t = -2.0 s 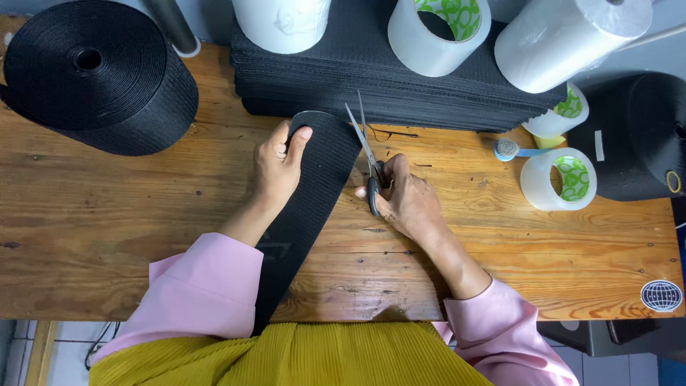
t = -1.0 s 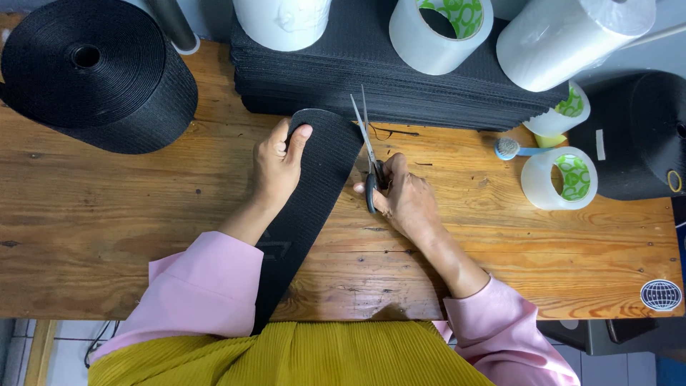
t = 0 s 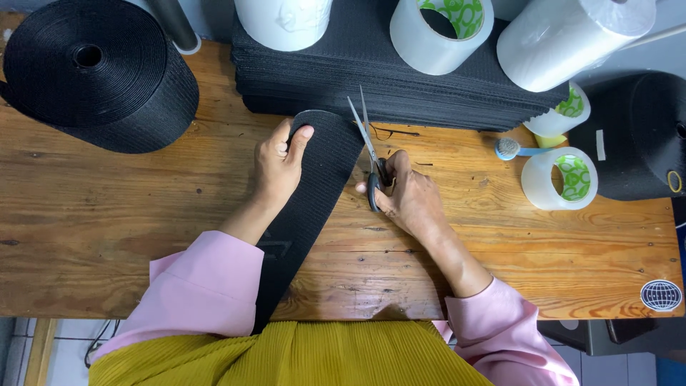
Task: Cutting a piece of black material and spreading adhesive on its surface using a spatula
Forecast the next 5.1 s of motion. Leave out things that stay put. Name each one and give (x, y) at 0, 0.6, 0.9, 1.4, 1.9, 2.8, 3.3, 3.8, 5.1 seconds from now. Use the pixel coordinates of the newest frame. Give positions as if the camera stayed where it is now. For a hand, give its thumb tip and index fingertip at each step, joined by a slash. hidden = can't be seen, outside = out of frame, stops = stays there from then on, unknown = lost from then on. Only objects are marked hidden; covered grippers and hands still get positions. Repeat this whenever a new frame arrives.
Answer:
black-handled scissors: (373, 158) (376, 160) (378, 160) (392, 157) (385, 168) (383, 170) (381, 169) (380, 166) (376, 162)
right hand: (364, 186)/(388, 174) (367, 185)/(391, 176) (374, 187)/(395, 176) (380, 181)/(399, 174) (380, 192)/(393, 183) (374, 200)/(391, 186) (373, 200)/(390, 185) (370, 196)/(390, 183) (371, 192)/(388, 180)

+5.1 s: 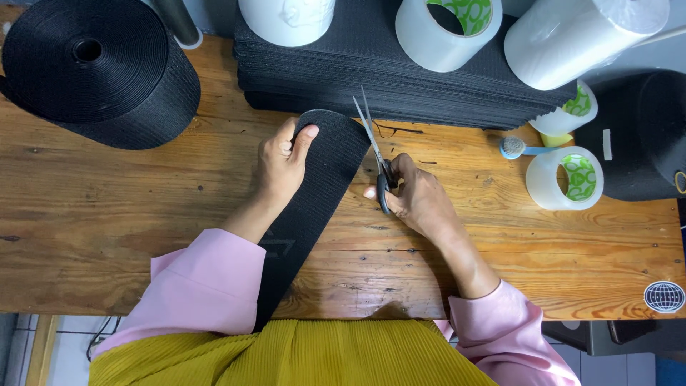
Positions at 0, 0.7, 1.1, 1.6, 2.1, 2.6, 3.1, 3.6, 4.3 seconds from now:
black-handled scissors: (379, 161) (398, 161) (387, 162) (382, 161) (381, 160) (381, 163) (380, 163) (395, 160) (384, 169)

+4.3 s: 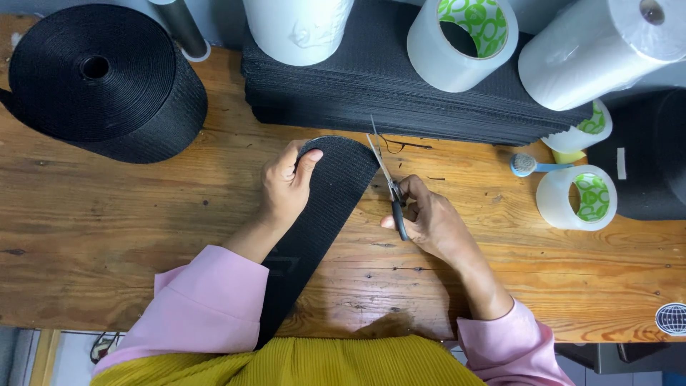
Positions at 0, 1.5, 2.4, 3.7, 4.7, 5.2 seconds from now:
right hand: (380, 218)/(398, 202) (380, 218)/(395, 204) (376, 214)/(398, 201) (381, 210)/(402, 196) (386, 207)/(410, 197) (389, 204)/(412, 198)

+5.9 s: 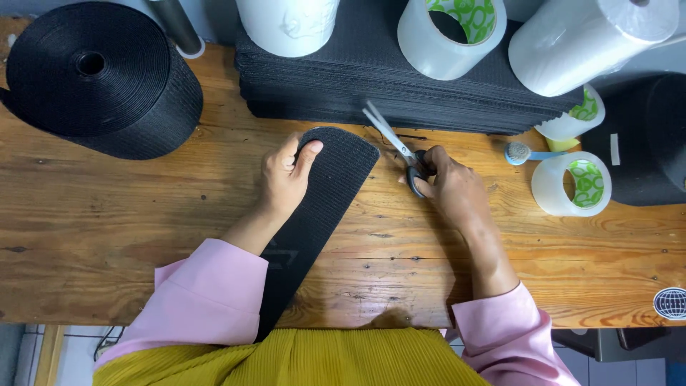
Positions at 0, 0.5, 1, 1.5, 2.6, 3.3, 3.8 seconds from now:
black fabric strip: (295, 243) (292, 245) (305, 256) (321, 247) (402, 175) (406, 147) (373, 159)
black-handled scissors: (406, 153) (423, 161) (454, 188) stops
left hand: (312, 146)/(313, 148) (324, 141)/(323, 148) (364, 162)/(349, 175) (360, 183)/(357, 154) (278, 208)/(283, 187) (247, 152)/(242, 153) (215, 143)/(216, 137)
right hand: (414, 184)/(427, 167) (448, 192)/(457, 159) (415, 180)/(401, 172) (415, 170)/(418, 184) (545, 135)/(536, 142) (557, 143)/(547, 130) (515, 171)/(519, 156)

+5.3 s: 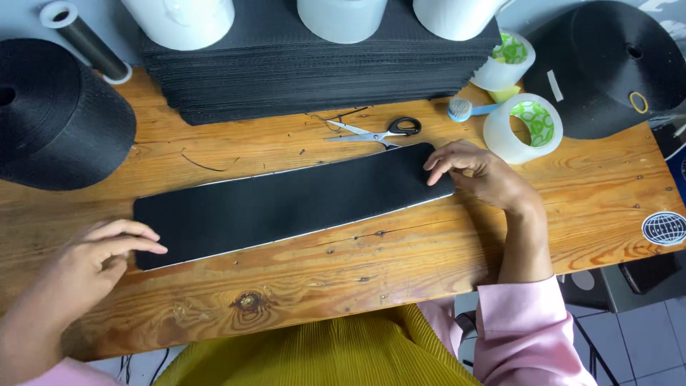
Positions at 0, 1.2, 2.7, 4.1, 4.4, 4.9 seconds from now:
black fabric strip: (295, 206) (273, 219) stops
black-handled scissors: (377, 136) (370, 148) (361, 139) stops
small blue brush: (468, 109) (468, 109) (468, 109) (418, 111) (404, 108) (348, 132)
left hand: (118, 258)/(165, 254) (340, 247)/(344, 196) (336, 249)/(344, 199) (337, 248)/(342, 197) (337, 249)/(342, 197) (337, 254)/(342, 203)
right hand: (449, 172)/(431, 185) (376, 151)/(378, 132) (368, 150)/(371, 124) (426, 125)/(436, 105) (413, 126)/(421, 117) (363, 144)/(365, 126)

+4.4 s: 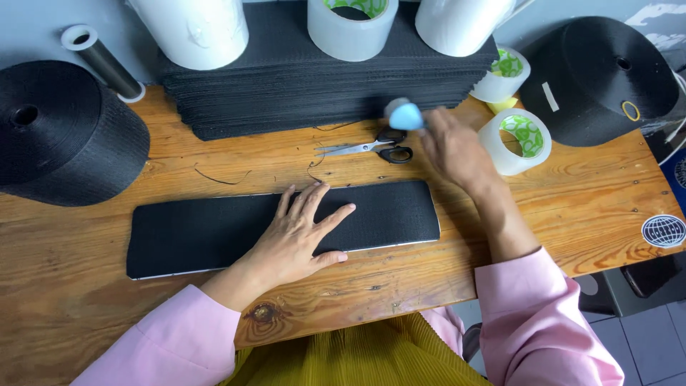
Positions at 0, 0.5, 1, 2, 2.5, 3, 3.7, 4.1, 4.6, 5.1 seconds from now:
black-handled scissors: (371, 146) (371, 146) (372, 143) (330, 164) (284, 125) (284, 123) (220, 94) (268, 113) (262, 111) (266, 116)
small blue brush: (408, 118) (354, 142) (376, 130) (363, 136) (314, 166) (243, 160) (270, 164) (375, 144) (280, 185) (316, 144)
left hand: (347, 257)/(351, 206) (348, 262)/(351, 212) (353, 257)/(350, 204) (319, 209)/(319, 184) (272, 172)/(270, 141) (274, 172)/(271, 143) (224, 150)/(215, 121) (259, 158)/(257, 133) (251, 154)/(250, 131) (254, 156)/(255, 131)
right hand: (417, 135)/(425, 127) (368, 154)/(369, 136) (379, 149)/(383, 131) (364, 155)/(364, 150) (326, 171)/(300, 145) (300, 172)/(294, 170) (299, 165)/(279, 155) (398, 140)/(386, 132) (303, 182)/(294, 179) (340, 151)/(330, 141)

